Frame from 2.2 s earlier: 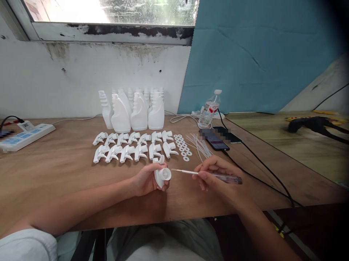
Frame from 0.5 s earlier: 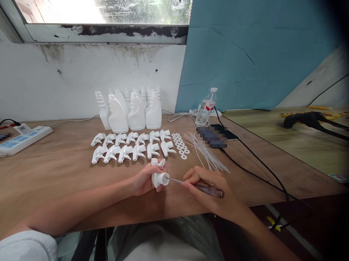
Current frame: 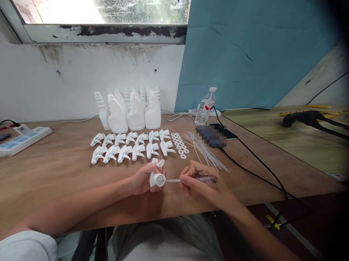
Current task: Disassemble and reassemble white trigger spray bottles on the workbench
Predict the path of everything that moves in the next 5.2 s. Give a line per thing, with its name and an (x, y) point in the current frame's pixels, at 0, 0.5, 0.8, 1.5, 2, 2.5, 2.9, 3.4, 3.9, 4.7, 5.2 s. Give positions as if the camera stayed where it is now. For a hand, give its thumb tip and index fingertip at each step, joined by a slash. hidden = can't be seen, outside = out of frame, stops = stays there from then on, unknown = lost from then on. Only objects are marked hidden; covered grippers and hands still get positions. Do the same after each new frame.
clear-handled screwdriver: (192, 180) (186, 183) (189, 206) (204, 168) (212, 165) (209, 162) stops
white ring gasket: hidden (155, 175) (157, 176) (178, 162) (189, 156) stops
right hand: (183, 177)/(191, 183) (176, 183)/(180, 182) (171, 197)/(158, 187) (191, 164)/(187, 161) (199, 157)/(192, 159) (196, 157)/(192, 158) (197, 156)/(193, 158) (198, 156)/(194, 160) (198, 156)/(194, 160) (197, 156)/(192, 157) (196, 157)/(191, 158)

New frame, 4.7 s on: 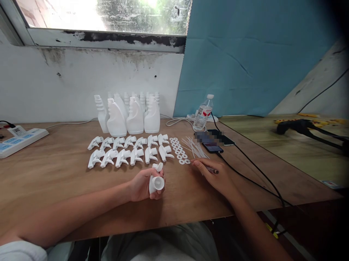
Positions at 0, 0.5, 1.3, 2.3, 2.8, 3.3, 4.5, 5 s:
white trigger spray head: (156, 181) (157, 182) (157, 182) (155, 180) (75, 145) (77, 151) (78, 160) (80, 160)
left hand: (159, 177)/(160, 177) (160, 177)/(160, 178) (160, 177)/(160, 178) (158, 176)/(158, 174) (81, 137)/(82, 141) (83, 150)/(82, 149) (87, 159)/(85, 158) (88, 157)/(88, 155)

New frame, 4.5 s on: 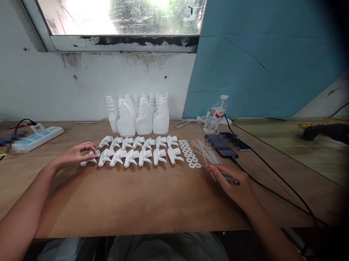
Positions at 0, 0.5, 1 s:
left hand: (97, 157)/(96, 156) (98, 155)/(98, 154) (123, 146)/(124, 144)

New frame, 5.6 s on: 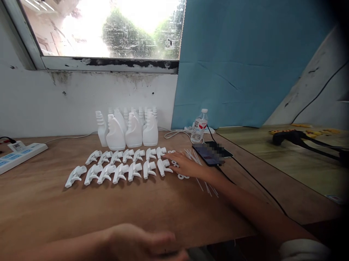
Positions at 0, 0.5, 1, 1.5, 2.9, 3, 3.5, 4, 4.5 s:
white trigger spray head: (164, 167) (163, 182) (157, 195) (157, 195) (156, 195) (156, 195) (157, 195) (160, 197) (161, 196)
white ring gasket: (181, 177) (181, 177) (181, 177) (177, 178) (154, 192) (154, 192) hidden hidden hidden
left hand: outside (161, 211)/(157, 180) (158, 202)/(157, 191) (158, 203)/(158, 193) (156, 203)/(158, 199) (157, 203)/(159, 198) (156, 203)/(153, 201) (157, 203)/(159, 194) (158, 204)/(161, 188)
right hand: (170, 167)/(162, 159) (165, 182)/(166, 179) (177, 173)/(176, 174) (179, 179)/(177, 180) (161, 198)/(158, 199) (161, 197)/(157, 199) (161, 201)/(149, 195) (188, 163)/(196, 168) (190, 157)/(194, 161)

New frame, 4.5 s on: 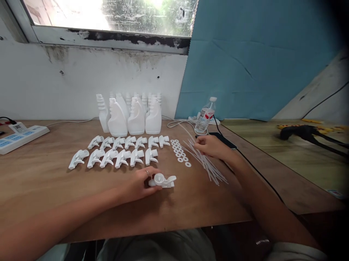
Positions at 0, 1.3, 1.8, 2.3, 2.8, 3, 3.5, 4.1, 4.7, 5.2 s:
white trigger spray head: (162, 181) (162, 181) (162, 182) (162, 181) (163, 184) (172, 173) (179, 154) (189, 157) (188, 160) (227, 130)
thin translucent dip tube: (191, 137) (193, 145) (179, 143) (172, 149) (181, 142) (207, 127) (188, 112) (155, 129) (158, 141) (190, 140)
white plastic bottle: (103, 115) (103, 115) (103, 115) (103, 115) (103, 115) (103, 115) (102, 113) (88, 119) (104, 128) (144, 153)
left hand: (159, 189)/(162, 174) (160, 189)/(163, 179) (160, 189)/(162, 181) (161, 189)/(162, 182) (159, 184)/(154, 181) (120, 123)/(120, 128) (109, 123)/(100, 119) (81, 128)/(76, 115) (96, 138)/(98, 125) (126, 164)/(132, 147)
right hand: (194, 146)/(198, 150) (172, 164)/(167, 167) (160, 172)/(167, 178) (159, 177)/(157, 175) (164, 187)/(160, 178) (170, 176)/(173, 168) (177, 150)/(177, 143) (186, 155)/(186, 156) (186, 159)/(182, 159) (210, 142)/(242, 107)

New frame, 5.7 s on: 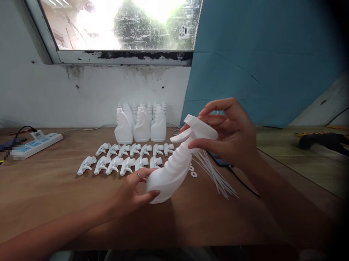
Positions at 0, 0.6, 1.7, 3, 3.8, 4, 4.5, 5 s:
white trigger spray head: (198, 130) (173, 132) (167, 137) (171, 137) (169, 139) stops
white plastic bottle: (168, 176) (171, 176) (163, 181) (165, 183) (167, 185) (167, 187) (167, 188) (164, 189)
left hand: (156, 193)/(158, 173) (161, 196)/(161, 175) (154, 184)/(151, 153) (170, 138)/(171, 140) (167, 141)/(171, 142) (165, 142)/(171, 140) (164, 143)/(169, 137) (161, 144)/(168, 133)
right hand: (188, 146)/(200, 116) (173, 143)/(167, 124) (174, 146)/(165, 144) (169, 149)/(161, 152) (170, 153)/(161, 147) (170, 154)/(160, 145) (168, 155)/(160, 154) (160, 160)/(156, 158)

